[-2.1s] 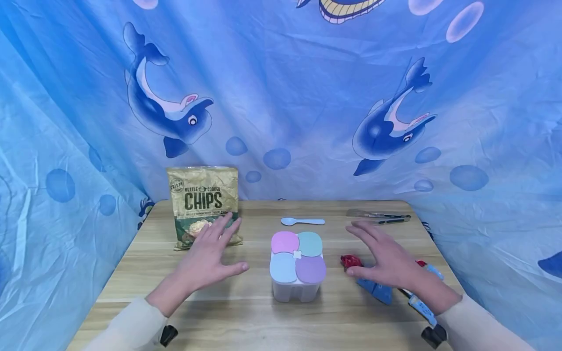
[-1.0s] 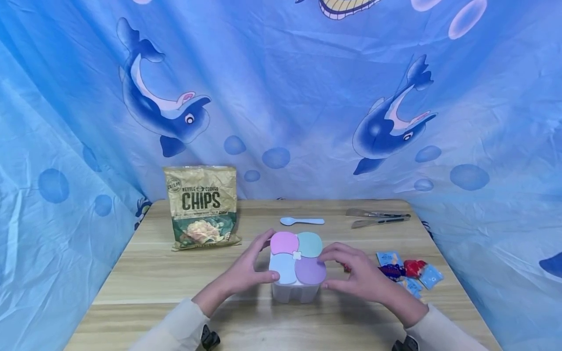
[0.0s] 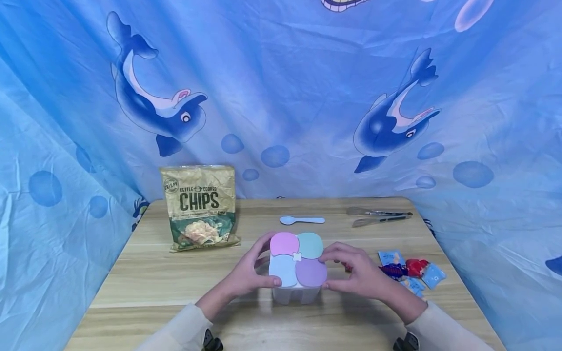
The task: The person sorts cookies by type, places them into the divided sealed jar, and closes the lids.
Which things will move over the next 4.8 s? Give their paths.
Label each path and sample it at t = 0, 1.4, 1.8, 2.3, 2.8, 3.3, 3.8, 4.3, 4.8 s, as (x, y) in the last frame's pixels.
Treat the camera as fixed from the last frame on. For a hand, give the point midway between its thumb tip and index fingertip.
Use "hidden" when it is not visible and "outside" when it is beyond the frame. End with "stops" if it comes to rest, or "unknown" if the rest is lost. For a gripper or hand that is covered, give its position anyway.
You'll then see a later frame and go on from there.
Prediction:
left hand: (273, 257) (273, 257) (272, 259) (269, 249) (290, 260) (294, 264) stops
right hand: (316, 275) (316, 264) (311, 253) (308, 247) (309, 246) (307, 245) (324, 245) (353, 260) (351, 268)

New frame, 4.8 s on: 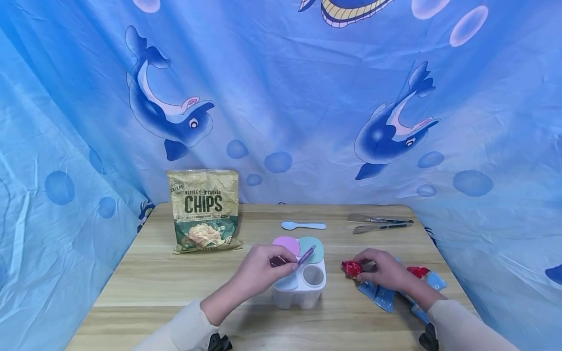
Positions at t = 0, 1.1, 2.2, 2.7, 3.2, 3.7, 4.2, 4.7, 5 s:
red cookie packet: (352, 269) (347, 257) (317, 271) (314, 273) stops
right hand: (351, 272) (348, 260) (315, 271) (310, 275) (308, 279) (306, 279) (307, 276) (308, 280) (306, 282)

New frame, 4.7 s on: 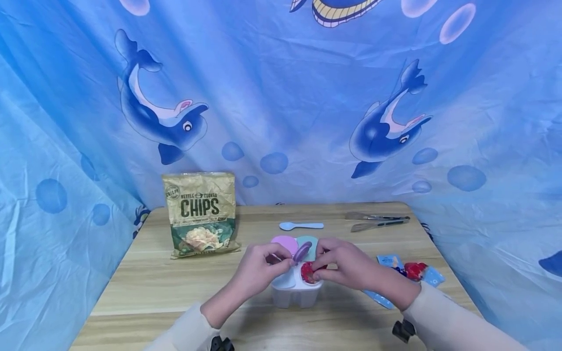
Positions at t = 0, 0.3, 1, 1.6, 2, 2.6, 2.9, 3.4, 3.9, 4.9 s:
purple cookie packet: (400, 272) (400, 272) (400, 272) (400, 272) (400, 272) (392, 275) (392, 275) (388, 268) (362, 259) (307, 277)
right hand: (307, 280) (305, 283) (334, 261) (389, 262) (395, 272) (393, 279) (392, 280) (388, 269) (365, 256) (314, 269)

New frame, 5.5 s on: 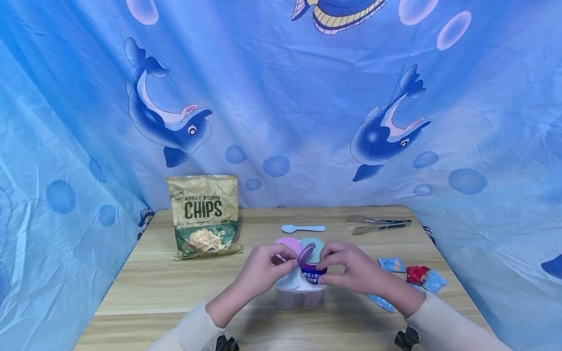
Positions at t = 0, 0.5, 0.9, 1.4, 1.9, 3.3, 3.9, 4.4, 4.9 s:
red cookie packet: (417, 275) (417, 275) (417, 275) (417, 275) (417, 275) (418, 275) (415, 268) (382, 251) (335, 258)
right hand: (313, 280) (311, 281) (306, 277) (310, 280) (368, 244) (418, 278) (414, 269) (381, 249) (336, 256)

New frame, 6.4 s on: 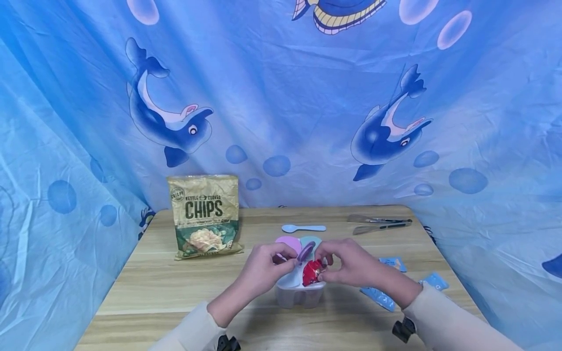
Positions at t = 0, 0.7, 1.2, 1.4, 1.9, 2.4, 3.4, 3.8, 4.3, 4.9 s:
right hand: (313, 274) (311, 279) (309, 278) (308, 279) (303, 277) (306, 272) (310, 276) (305, 279) (302, 281) (307, 273)

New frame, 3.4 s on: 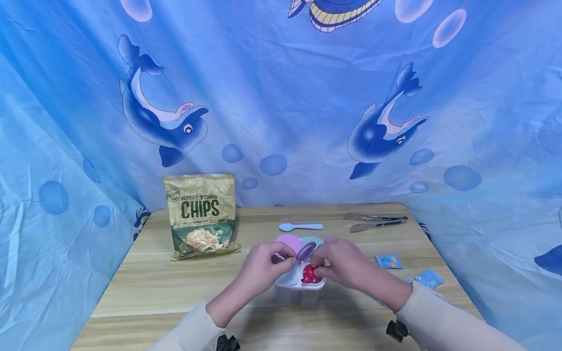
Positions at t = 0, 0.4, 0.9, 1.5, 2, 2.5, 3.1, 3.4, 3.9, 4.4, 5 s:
left hand: (291, 262) (289, 262) (288, 262) (288, 262) (289, 263) (277, 255) (269, 259) (269, 259) (268, 258) (269, 259) (255, 247)
right hand: (308, 275) (303, 278) (299, 280) (305, 271) (302, 244) (311, 261) (316, 279) (316, 281) (309, 260) (308, 260) (323, 275)

